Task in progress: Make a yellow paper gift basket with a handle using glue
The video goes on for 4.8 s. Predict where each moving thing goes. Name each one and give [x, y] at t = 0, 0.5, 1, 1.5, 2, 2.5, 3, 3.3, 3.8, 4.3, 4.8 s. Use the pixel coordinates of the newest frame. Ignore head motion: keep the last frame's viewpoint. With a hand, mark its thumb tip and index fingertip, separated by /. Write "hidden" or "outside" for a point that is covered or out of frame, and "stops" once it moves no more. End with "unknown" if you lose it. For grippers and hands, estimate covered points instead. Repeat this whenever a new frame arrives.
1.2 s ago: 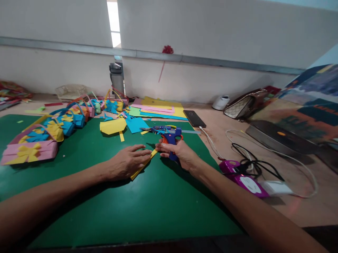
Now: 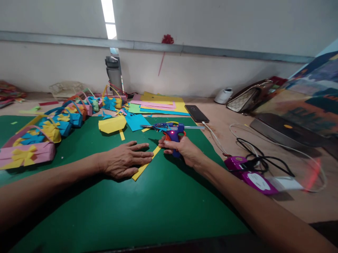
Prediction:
blue hot glue gun: [174, 131] [173, 132] [175, 132] [184, 127] [200, 134] [193, 129] [196, 131] stops
long yellow paper strip: [149, 159] [149, 161] [149, 163] [159, 154] [158, 155] [158, 154] [163, 148] [158, 155] [157, 156] stops
left hand: [139, 171]/[154, 161] [124, 187]/[140, 181] [119, 189]/[135, 181] [149, 175]/[160, 157] [146, 171]/[156, 157] [148, 171]/[157, 157] [149, 173]/[153, 173] [148, 173]/[151, 177] [146, 183]/[142, 187] [105, 125]/[112, 116] [108, 128]/[115, 121]
right hand: [162, 142]/[163, 139] [161, 143]/[163, 140] [161, 145]/[164, 141] [173, 134]/[174, 136] [212, 141]/[202, 130] [197, 137]/[198, 131] [153, 170]/[150, 155] [162, 155]/[161, 145] [150, 180]/[145, 165] [143, 222]/[143, 209] [151, 188]/[146, 182]

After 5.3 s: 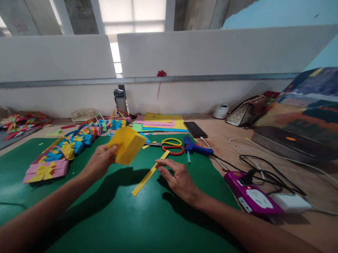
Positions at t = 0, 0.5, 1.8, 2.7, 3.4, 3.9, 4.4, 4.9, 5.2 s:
long yellow paper strip: [151, 172] [151, 172] [149, 175] [136, 156] [132, 161] [141, 155] [140, 153] [148, 170] [149, 174]
folded yellow paper basket: [127, 145] [152, 177] [151, 228] [147, 207] stops
left hand: [120, 144]/[123, 146] [144, 173]/[149, 179] [154, 206]/[158, 218] [149, 174]/[147, 183] [151, 171]/[148, 181] [159, 195]/[148, 214] [170, 229]/[165, 232] [150, 164]/[148, 168] [147, 164]/[145, 173]
right hand: [158, 166]/[154, 162] [164, 158]/[156, 158] [162, 157]/[159, 159] [155, 160]/[160, 168] [151, 168]/[151, 160] [157, 156]/[157, 153] [157, 157]/[156, 157] [152, 168]/[149, 170] [151, 171]/[148, 172]

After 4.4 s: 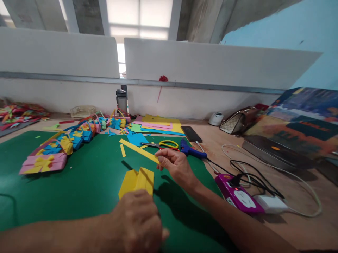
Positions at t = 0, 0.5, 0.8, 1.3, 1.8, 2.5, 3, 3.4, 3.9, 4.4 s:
long yellow paper strip: [140, 151] [147, 167] [148, 170] [135, 161] [144, 159] [155, 171] [165, 159] [185, 143] [173, 153] [176, 157]
left hand: [166, 218]/[161, 221] [150, 161]/[147, 165] [147, 161]/[145, 169] [173, 241]/[161, 245] [135, 146]/[137, 149] [157, 171]/[149, 181] [161, 173]/[152, 183] [151, 169]/[144, 175] [150, 158]/[154, 161] [152, 161]/[156, 161]
right hand: [157, 156]/[155, 156] [151, 165]/[148, 167] [151, 167]/[147, 168] [157, 156]/[156, 159] [162, 150]/[160, 153] [152, 163]/[155, 178] [150, 163]/[153, 175] [168, 144]/[169, 154] [158, 157]/[154, 164] [155, 161]/[148, 168]

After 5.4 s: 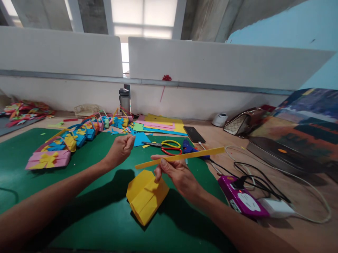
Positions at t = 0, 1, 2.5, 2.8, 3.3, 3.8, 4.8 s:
long yellow paper strip: [181, 157] [188, 151] [195, 150] [197, 149] [205, 147] [182, 142] [166, 155]
folded yellow paper basket: [147, 196] [147, 196] [147, 196] [150, 200] [153, 170] [143, 168] [143, 169]
left hand: [136, 137]/[130, 148] [138, 153]/[137, 151] [147, 160]/[146, 158] [160, 183]/[151, 182] [155, 172]/[150, 173] [145, 162]/[141, 162] [143, 168]/[144, 172]
right hand: [160, 158]/[150, 158] [166, 148]/[159, 150] [171, 144]/[167, 156] [173, 142]/[167, 152] [177, 140]/[169, 141] [164, 151]/[165, 161] [159, 165]/[155, 166]

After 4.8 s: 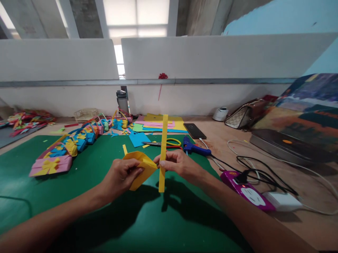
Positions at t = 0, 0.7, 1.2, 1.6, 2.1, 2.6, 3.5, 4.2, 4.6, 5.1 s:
blue hot glue gun: [192, 148] [192, 148] [192, 148] [192, 148] [185, 145] [163, 140] [155, 160] [147, 165] stops
long yellow paper strip: [164, 153] [159, 160] [165, 148] [154, 185] stops
folded yellow paper basket: [142, 169] [135, 184] [136, 173] [144, 184] [141, 183] [136, 170] [132, 177] [131, 179] stops
left hand: [142, 168]/[143, 172] [137, 155]/[136, 146] [139, 156]/[135, 165] [137, 171]/[146, 172] [136, 169]/[145, 169] [131, 153]/[137, 158] [129, 155]/[131, 159] [130, 157]/[133, 161] stops
right hand: [157, 164]/[154, 165] [155, 172]/[155, 178] [159, 156]/[160, 164] [177, 146]/[179, 143] [188, 147]/[190, 142] [166, 151]/[168, 150] [165, 170]/[162, 155] [165, 173]/[154, 158] stops

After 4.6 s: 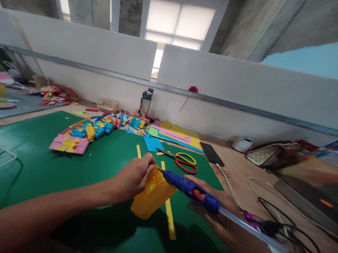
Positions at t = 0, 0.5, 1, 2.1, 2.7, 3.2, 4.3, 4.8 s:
blue hot glue gun: [194, 193] [196, 193] [196, 193] [199, 194] [197, 196] [201, 190] [206, 179] [211, 188]
long yellow paper strip: [168, 202] [168, 202] [168, 202] [168, 202] [168, 202] [168, 202] [168, 202] [159, 195]
folded yellow paper basket: [152, 194] [153, 195] [153, 196] [154, 197] [154, 194] [156, 194] [143, 179] [144, 178]
left hand: [153, 165]/[153, 170] [153, 165]/[153, 171] [153, 165]/[152, 171] [155, 166]/[153, 173] [156, 167]/[155, 172] [154, 164]/[153, 171] [147, 154]/[143, 154] [147, 154]/[142, 153]
right hand: [191, 198]/[179, 176] [193, 200]/[180, 176] [193, 199]/[181, 176] [194, 201]/[183, 178] [194, 204]/[182, 179] [196, 197]/[187, 175] [209, 188]/[202, 177] [159, 185]/[164, 184]

